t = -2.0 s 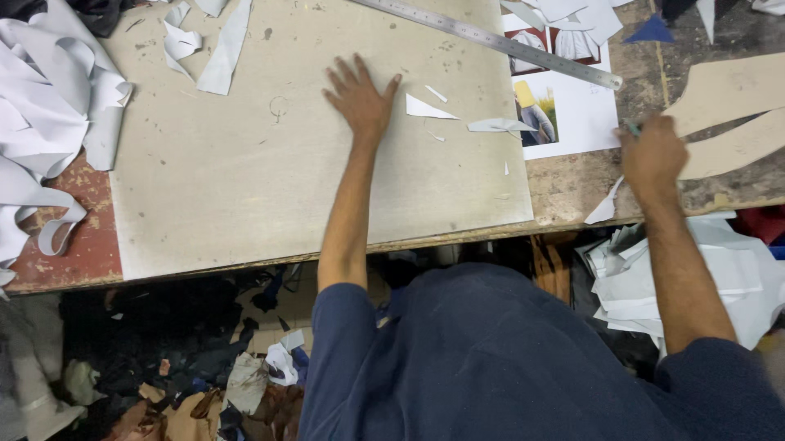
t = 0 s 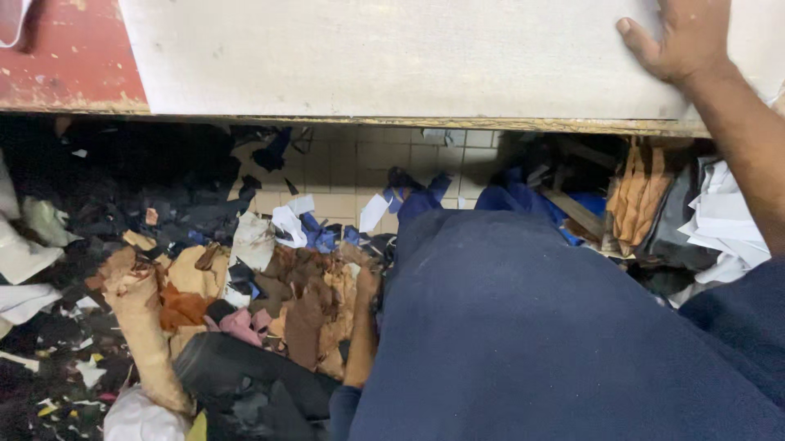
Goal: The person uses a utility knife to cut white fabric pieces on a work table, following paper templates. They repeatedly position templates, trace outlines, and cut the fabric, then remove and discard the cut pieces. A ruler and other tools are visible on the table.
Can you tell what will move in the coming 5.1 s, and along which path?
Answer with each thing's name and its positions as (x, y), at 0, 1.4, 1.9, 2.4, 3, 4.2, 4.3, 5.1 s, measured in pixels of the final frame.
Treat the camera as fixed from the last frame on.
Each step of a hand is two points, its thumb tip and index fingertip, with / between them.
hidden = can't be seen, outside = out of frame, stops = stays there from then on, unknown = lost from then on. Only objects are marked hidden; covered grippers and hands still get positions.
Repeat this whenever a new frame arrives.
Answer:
long curved white fabric scrap: hidden hidden hidden hidden hidden (197, 191) (181, 206) outside
left hand: (387, 253)/(384, 242) (367, 280)/(358, 274) (329, 243)/(321, 235) (407, 205)/(402, 191) (388, 256)/(373, 258) (327, 248)/(314, 268) (268, 251)/(254, 271) outside

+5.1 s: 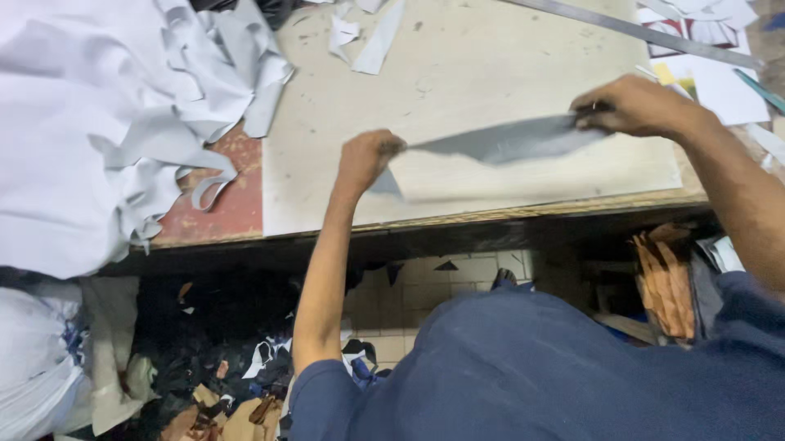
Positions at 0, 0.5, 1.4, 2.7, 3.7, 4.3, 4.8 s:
long curved white fabric scrap: (503, 141) (523, 144) (311, 303) hidden hidden hidden hidden
large triangular white fabric piece: hidden hidden hidden (487, 120) (507, 152) (509, 133) (477, 134)
left hand: (400, 154)/(399, 148) (426, 168)/(426, 151) (271, 311)/(259, 314) (452, 178)/(457, 161) (430, 199)/(426, 192) (483, 128)/(471, 90) (604, 211)/(604, 161)
right hand: (579, 128)/(573, 114) (603, 194)/(599, 166) (532, 148)/(527, 134) (511, 114)/(511, 81) (536, 116)/(536, 97) (552, 173)/(560, 156) (618, 156)/(621, 137)

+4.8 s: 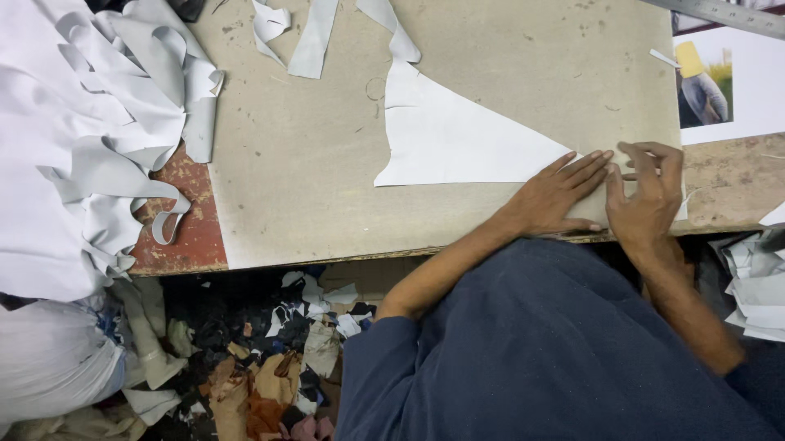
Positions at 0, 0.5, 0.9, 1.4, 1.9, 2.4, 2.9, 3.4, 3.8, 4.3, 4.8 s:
teal utility knife: outside outside outside (740, 117) (675, 154) (551, 188) (517, 199) (450, 175) (517, 179) (495, 147) (482, 151)
left hand: (596, 230)/(604, 165) (403, 159)/(386, 132) (390, 168)/(378, 161) (384, 167)/(381, 163) (387, 167)/(383, 160) (395, 177)/(387, 173) (396, 179)/(390, 174) (396, 181)/(391, 174) (421, 173)/(418, 146) (460, 149)/(458, 65) (449, 152)/(448, 63)
right hand: (616, 173)/(621, 151) (778, 113)/outside outside unknown

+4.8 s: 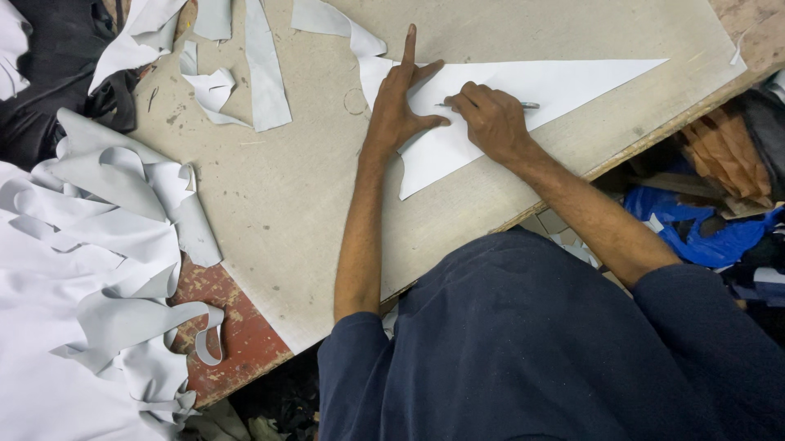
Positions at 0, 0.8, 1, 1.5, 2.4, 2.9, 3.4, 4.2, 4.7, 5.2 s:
teal utility knife: (488, 105) (469, 105) (506, 106) (640, 62) (447, 40) (537, 43) (507, 66) (464, 99) (404, 53) (514, 157)
left hand: (450, 125)/(411, 34) (441, 130)/(405, 40) (438, 130)/(404, 39) (495, 100)/(444, 58) (415, 131)/(387, 114) (418, 127)/(384, 113) (559, 126)/(493, 99) (388, 36)/(350, 14) (375, 27)/(359, 24) (375, 26)/(363, 26)
right hand: (456, 102)/(453, 98) (436, 116)/(440, 107) (482, 115)/(474, 103) (614, 83)/(590, 90) (441, 81)/(430, 87) (497, 66)/(502, 41) outside (471, 108)/(484, 106) (418, 67)/(423, 65) (518, 169)/(530, 171)

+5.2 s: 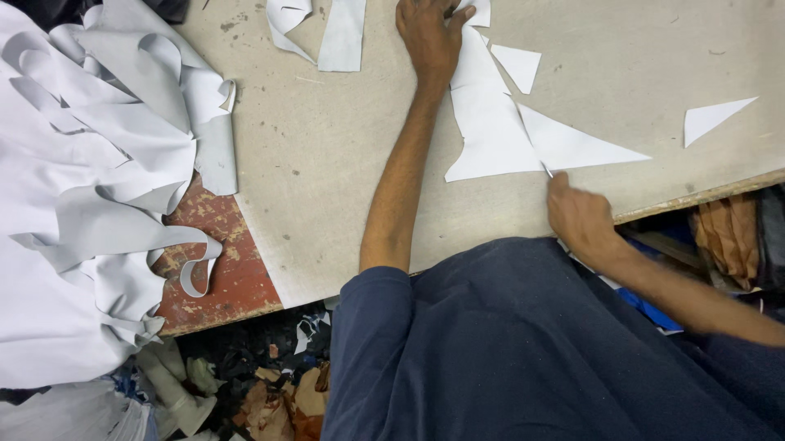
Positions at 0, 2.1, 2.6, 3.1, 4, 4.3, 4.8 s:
teal utility knife: (554, 179) (530, 7) (502, 107) (589, 43) outside stops
large triangular white fabric piece: (488, 123) (488, 123) (488, 123) (590, 112) (530, 218) stops
pointed white fabric offcut: (570, 145) (570, 145) (570, 145) (568, 164) hidden hidden hidden
left hand: (472, 4)/outside outside outside (591, 147)/(600, 142) (459, 346)/(451, 343) (492, 348)/(481, 357) (290, 308)/(265, 314)
right hand: (555, 192)/(565, 197) (520, 19)/(517, 13) (491, 116)/(499, 98) outside (584, 325)/(537, 332) (494, 232)/(446, 214) outside

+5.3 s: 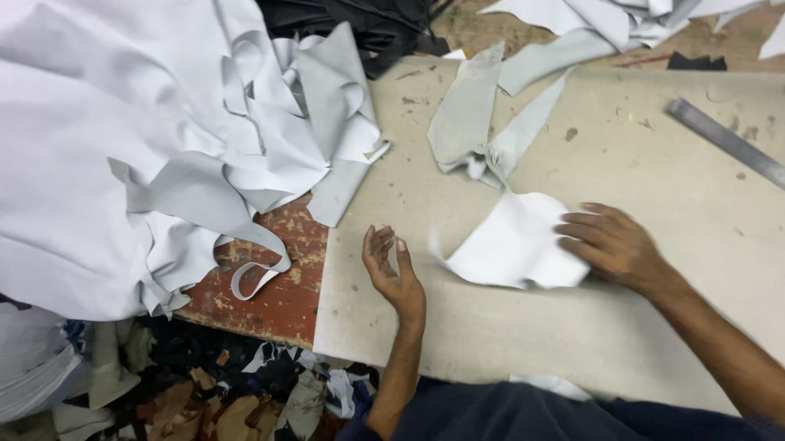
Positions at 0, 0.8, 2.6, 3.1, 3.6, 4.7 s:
teal utility knife: outside outside hidden hidden (716, 311) outside
irregular white fabric piece with tail: (515, 241) (672, 263) (684, 335) stops
left hand: (401, 243)/(376, 228) (555, 213)/(552, 205) (653, 285)/(649, 246) (600, 262)/(591, 235) (629, 260)/(669, 248) (628, 256)/(686, 238)
right hand: (571, 245)/(560, 236) (627, 331)/(635, 327) unknown

